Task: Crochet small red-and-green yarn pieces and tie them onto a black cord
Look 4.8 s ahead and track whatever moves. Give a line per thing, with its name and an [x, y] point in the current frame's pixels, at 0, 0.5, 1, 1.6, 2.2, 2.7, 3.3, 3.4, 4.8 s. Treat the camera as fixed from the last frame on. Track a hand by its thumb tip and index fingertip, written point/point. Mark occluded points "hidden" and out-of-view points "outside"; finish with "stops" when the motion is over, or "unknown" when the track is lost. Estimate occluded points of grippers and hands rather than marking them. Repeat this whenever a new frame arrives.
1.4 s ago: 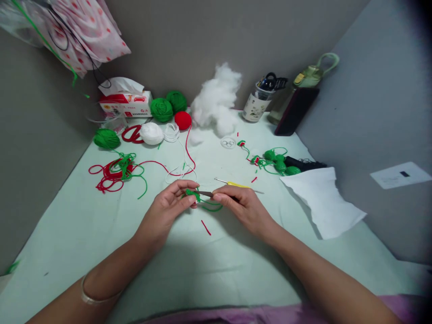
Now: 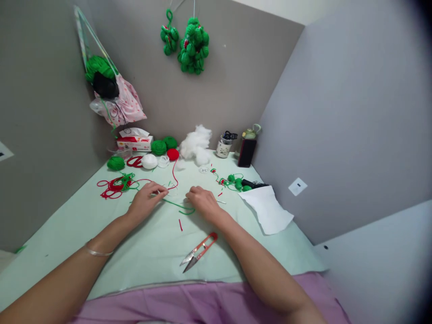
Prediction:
small green-and-red crocheted piece: [154, 202] [134, 204] stops
small green-and-red crocheted piece: [222, 182] [222, 182] [222, 182] [222, 182] [212, 188] [201, 195] [190, 194] [179, 187] [190, 204]
green yarn strand with needle: [180, 206] [184, 209] [193, 193] [198, 199] [218, 201] [207, 206] [194, 213] [199, 211] [184, 211]
left hand: [167, 192]/[168, 194] [170, 201]/[168, 205] [176, 206]/[176, 207] [181, 211]/[177, 217] [189, 220]/[186, 225] [191, 200]/[193, 192] [184, 192]/[180, 192] [174, 184]/[169, 184] [186, 204]/[184, 200]
right hand: [191, 199]/[189, 203] [194, 194]/[192, 193] [214, 174]/[214, 174] [224, 170]/[225, 173] [220, 180]/[219, 180] [200, 190]/[199, 189] [186, 201]/[188, 204] [193, 196]/[193, 198] [189, 207]/[186, 205]

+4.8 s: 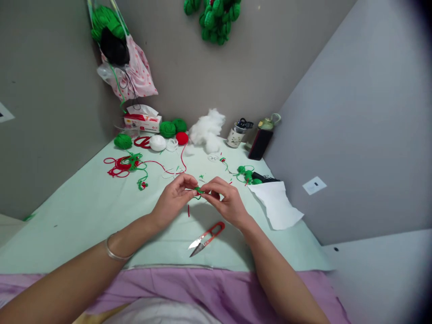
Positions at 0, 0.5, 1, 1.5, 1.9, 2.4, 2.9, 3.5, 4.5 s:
small green-and-red crocheted piece: [199, 191] [200, 193] [199, 189] [200, 190] [198, 190] [196, 193] [198, 195] [200, 201] [193, 187]
green yarn strand with needle: [196, 198] [194, 204] [191, 202] [190, 201] [200, 198] [211, 195] [208, 197] [196, 209] [187, 204]
left hand: [199, 191]/[196, 186] [202, 196]/[198, 194] [200, 193]/[194, 192] [200, 191]/[194, 188] [202, 194]/[200, 188] [202, 196]/[200, 193] [203, 198]/[202, 195] [202, 202]/[205, 202] [198, 188]/[195, 188]
right hand: [202, 194]/[198, 191] [202, 195]/[201, 194] [200, 196]/[202, 192] [202, 192]/[202, 194] [206, 188]/[201, 191] [211, 189]/[207, 189] [214, 188]/[206, 192] [210, 194]/[205, 199] [210, 189]/[207, 192]

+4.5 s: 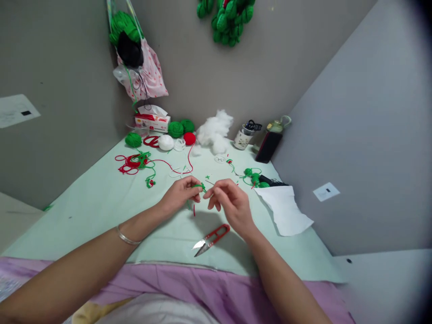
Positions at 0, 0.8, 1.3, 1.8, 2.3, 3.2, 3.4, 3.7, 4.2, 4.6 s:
small green-and-red crocheted piece: [200, 187] [194, 178] [202, 190] [199, 186] [204, 190] [204, 191] [204, 191] [204, 190] [205, 194] [205, 193]
green yarn strand with needle: [194, 203] [228, 180] [211, 195] [209, 195] [194, 205] [207, 198] [209, 196] [214, 194] stops
left hand: [205, 188]/[201, 188] [198, 180]/[195, 178] [206, 192]/[199, 184] [204, 187]/[200, 185] [206, 192]/[201, 188] [207, 193]/[201, 187] [209, 193]/[208, 190] [208, 193]/[206, 191] [209, 196]/[210, 194] [209, 197]/[209, 194]
right hand: [217, 189]/[214, 193] [276, 168]/[276, 170] [213, 187]/[213, 186] [213, 196]/[213, 199] [208, 193]/[206, 190] [209, 192]/[210, 191] [210, 192]/[210, 192] [221, 185]/[217, 182] [221, 189]/[216, 191] [222, 189]/[217, 192]

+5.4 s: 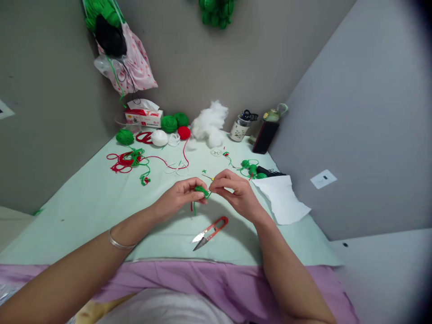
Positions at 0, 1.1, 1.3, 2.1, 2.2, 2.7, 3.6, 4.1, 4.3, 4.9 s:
small green-and-red crocheted piece: [203, 191] [205, 195] [207, 196] [204, 203] [204, 203] [206, 197] [205, 194] [206, 195] [206, 193] [201, 193]
green yarn strand with needle: [208, 195] [210, 198] [211, 201] [219, 200] [226, 194] [229, 184] [213, 199] [212, 199] [212, 199] [209, 204]
left hand: [206, 194]/[207, 193] [208, 196]/[208, 197] [209, 196]/[210, 196] [209, 206]/[205, 204] [208, 207]/[203, 204] [208, 199]/[207, 197] [206, 197]/[210, 196] [206, 197]/[209, 196] [207, 195]/[209, 194] [208, 196]/[205, 196]
right hand: [215, 187]/[210, 191] [210, 190]/[210, 192] [211, 190]/[206, 193] [231, 169]/[232, 179] [250, 160]/[249, 168] [258, 160]/[259, 159] [220, 185]/[213, 190] [217, 188]/[210, 191] [214, 188]/[209, 190] [207, 194]/[203, 197]

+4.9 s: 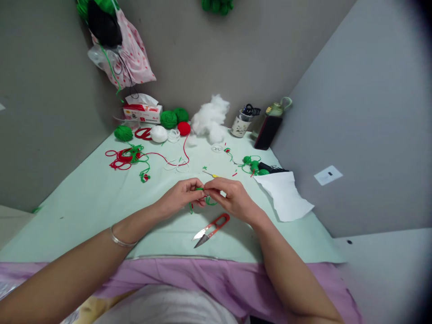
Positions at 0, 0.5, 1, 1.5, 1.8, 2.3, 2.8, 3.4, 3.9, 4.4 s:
green yarn strand with needle: [210, 202] [224, 178] [222, 187] [214, 191] [214, 192] [213, 197] [190, 209] [206, 197] [212, 192] [227, 176]
right hand: [207, 191]/[204, 194] [252, 157]/[251, 162] [233, 174]/[232, 176] [220, 185]/[215, 188] [220, 186]/[215, 189] [218, 190]/[215, 192] [213, 186]/[209, 184] [207, 188]/[205, 191] [223, 170]/[224, 174] [255, 156]/[255, 157]

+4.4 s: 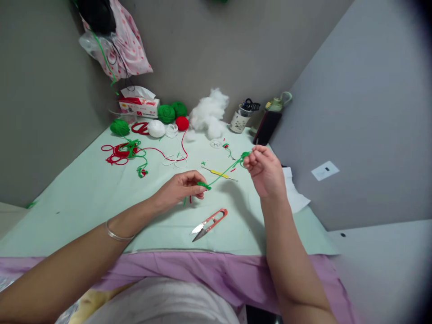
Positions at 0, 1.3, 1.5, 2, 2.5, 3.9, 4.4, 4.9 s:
green yarn strand with needle: [226, 171] [211, 186] [210, 188] [210, 190] [184, 200] [216, 186] [216, 188] [214, 194]
right hand: [255, 151]/[255, 152] [217, 180]/[211, 184] [217, 181]/[210, 184] [213, 181]/[208, 181] [207, 185]/[200, 185] [221, 175]/[215, 177] [220, 178]/[214, 181] [213, 183]/[209, 186]

